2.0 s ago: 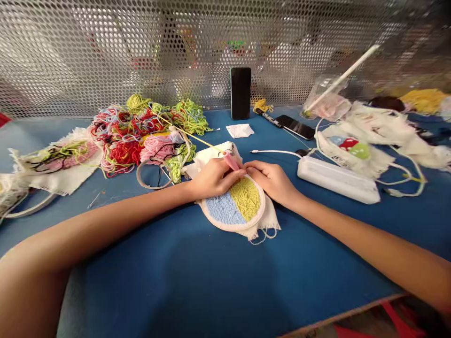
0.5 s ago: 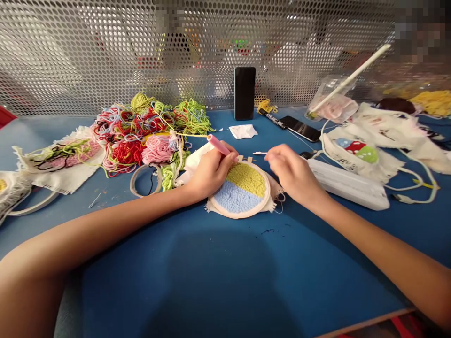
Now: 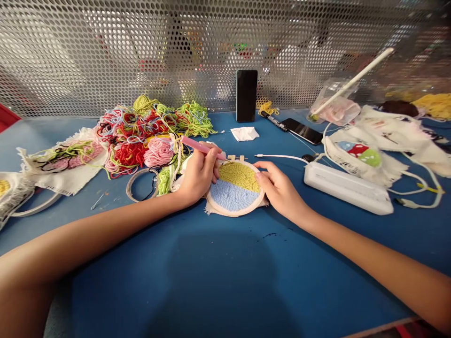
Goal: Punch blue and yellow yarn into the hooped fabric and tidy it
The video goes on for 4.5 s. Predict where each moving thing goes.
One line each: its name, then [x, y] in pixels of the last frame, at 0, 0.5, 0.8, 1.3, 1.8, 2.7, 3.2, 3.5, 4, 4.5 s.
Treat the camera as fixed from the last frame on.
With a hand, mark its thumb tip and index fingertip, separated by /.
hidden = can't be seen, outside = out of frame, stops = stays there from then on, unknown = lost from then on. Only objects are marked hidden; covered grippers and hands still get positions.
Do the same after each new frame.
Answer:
pink punch needle: [202, 147] [205, 150] [219, 148] [206, 143] [207, 145] [207, 143] [213, 143] [227, 143] [218, 144] [217, 147]
yellow yarn strand: [178, 152] [178, 152] [188, 137] [181, 143] [181, 145] [181, 143] [184, 141] [198, 125] [186, 142] [183, 141]
left hand: [217, 149]/[219, 155] [222, 152]/[224, 156] [234, 157]/[233, 165] [221, 146]/[223, 153] [223, 149]/[226, 155] [223, 145]/[224, 152] [230, 150]/[231, 156] [240, 155]/[238, 162] [238, 155]/[237, 162] [237, 160]/[238, 167]

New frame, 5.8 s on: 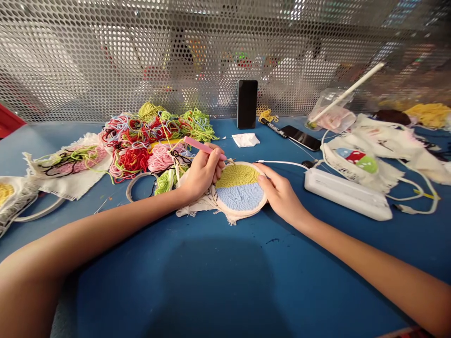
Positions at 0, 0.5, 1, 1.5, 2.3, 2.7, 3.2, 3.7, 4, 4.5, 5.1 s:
embroidery hoop with blue and yellow stitched fabric: [241, 188] [241, 188] [242, 187] [242, 187] [241, 187] [242, 188] [242, 191] [228, 188] stops
pink punch needle: [205, 148] [211, 149] [213, 146] [203, 149] [207, 150] [215, 147] [222, 155] [215, 151] hidden hidden hidden
yellow yarn strand: [173, 150] [178, 147] [179, 143] [174, 150] [173, 148] [182, 143] [187, 147] [198, 145] [191, 140] [186, 128] [182, 137]
left hand: [221, 148]/[222, 157] [229, 155]/[229, 163] [231, 152]/[232, 151] [218, 149]/[219, 155] [222, 151]/[222, 156] [231, 153]/[230, 161] [232, 170]/[231, 170] [194, 152]/[188, 160] [177, 140]/[172, 145] [131, 101]/[133, 107] [122, 126]/[110, 130]
right hand: [260, 175]/[251, 165] [260, 177]/[252, 164] [259, 174]/[251, 163] [259, 174]/[251, 164] [259, 175]/[251, 163] [260, 175]/[251, 163] [257, 177]/[249, 171] [200, 152]/[202, 146] [205, 144]/[207, 152] [218, 143]/[221, 156] [220, 145]/[225, 158]

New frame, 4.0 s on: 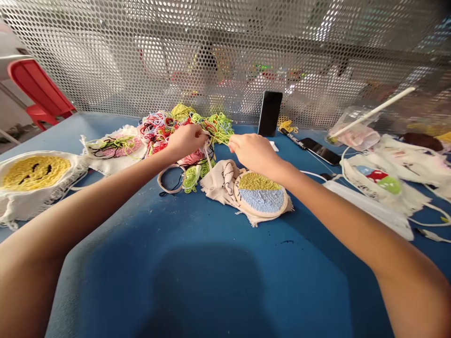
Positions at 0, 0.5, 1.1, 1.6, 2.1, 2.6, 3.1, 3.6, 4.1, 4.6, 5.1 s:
yellow yarn strand: [218, 139] [217, 128] [212, 135] [212, 139] [213, 147] [210, 140] [218, 140] [218, 143] [219, 143] [219, 144] [247, 173]
left hand: [206, 138]/[201, 142] [173, 101]/[172, 106] [161, 121]/[149, 123] [165, 137]/[160, 135] [169, 175]/[158, 177] [107, 118]/[96, 113] [179, 137]/[183, 135] [175, 137]/[170, 141] [123, 135]/[106, 131] [191, 135]/[187, 122] [260, 169]/[248, 180]
right hand: [232, 144]/[232, 152] [247, 144]/[249, 156] [249, 146]/[251, 158] [249, 145]/[251, 157] [249, 146]/[251, 158] [253, 148]/[255, 161] [254, 153]/[259, 167] [255, 155]/[263, 167] [256, 156]/[262, 169] [254, 157]/[261, 169] [256, 162]/[260, 173]

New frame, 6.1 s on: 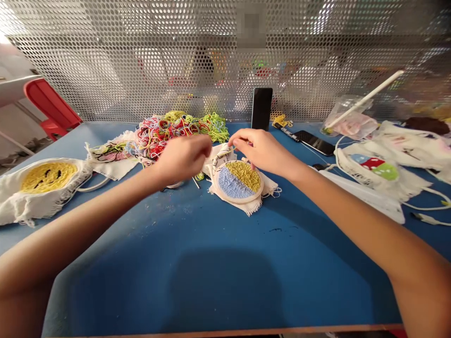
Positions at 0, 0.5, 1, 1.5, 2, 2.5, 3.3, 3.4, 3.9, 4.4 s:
pink punch needle: hidden [251, 151] [229, 144] [212, 153] [210, 153] [215, 155] [214, 152] [215, 152] [216, 152] [234, 162]
yellow yarn strand: [221, 151] [237, 145] [209, 142] [186, 149] [186, 147] [188, 147] [189, 145] [189, 145] [192, 146] [203, 155]
left hand: [198, 156]/[208, 157] [254, 163]/[258, 161] [239, 148]/[240, 151] [221, 154]/[219, 156] [217, 155]/[217, 155] [225, 158]/[225, 159] [223, 153]/[223, 154] [222, 153]/[222, 154] [225, 154]/[225, 156] [241, 169]/[243, 174]
right hand: [234, 140]/[230, 149] [261, 167]/[278, 175] [257, 172]/[252, 162] [258, 176]/[247, 163] [258, 177]/[248, 164] stops

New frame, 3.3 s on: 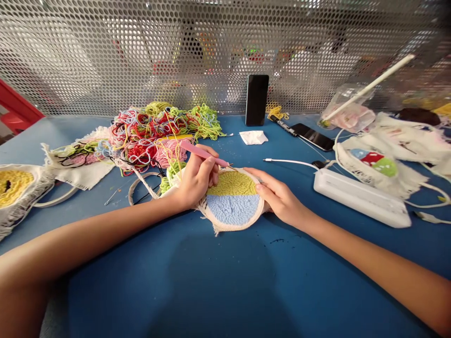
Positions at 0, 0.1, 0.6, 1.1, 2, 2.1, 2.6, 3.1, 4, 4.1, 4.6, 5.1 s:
pink punch needle: [204, 155] [205, 155] [206, 155] [228, 166] [206, 150] [207, 150] [208, 151] [224, 154] [212, 148] [212, 148] [227, 148] [230, 147]
yellow yarn strand: [172, 147] [172, 147] [176, 149] [190, 158] [177, 147] [178, 147] [178, 146] [194, 149] [179, 139] [179, 140] [194, 146] [198, 141]
left hand: [214, 156]/[214, 156] [213, 156]/[214, 157] [217, 158]/[217, 159] [237, 174]/[239, 179] [217, 152]/[217, 153] [217, 152]/[217, 153] [219, 154]/[221, 155] [231, 162]/[237, 169] [224, 151]/[227, 154] [224, 151]/[227, 154] [236, 158]/[239, 163] [242, 159]/[242, 166]

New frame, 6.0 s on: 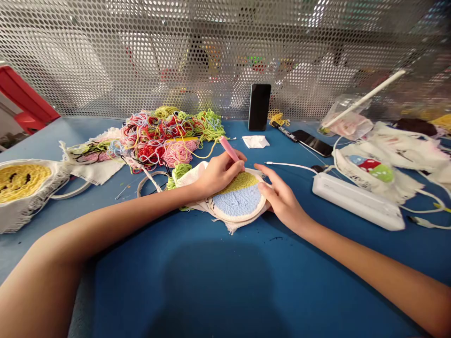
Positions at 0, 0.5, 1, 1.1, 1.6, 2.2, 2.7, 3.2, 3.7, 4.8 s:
pink punch needle: [231, 152] [223, 148] [221, 147] [221, 147] [235, 148] [232, 148] [240, 140] [252, 154] [241, 156] [224, 151]
yellow yarn strand: [204, 156] [200, 148] [199, 148] [199, 148] [208, 150] [205, 150] [215, 132] [222, 158] [213, 154] [199, 151]
left hand: [242, 163]/[245, 165] [236, 153]/[235, 160] [235, 153]/[234, 159] [236, 154]/[235, 159] [248, 162]/[244, 168] [246, 160]/[241, 168] [252, 153]/[247, 163] [258, 170]/[255, 175] [251, 153]/[247, 163] [231, 151]/[232, 155]

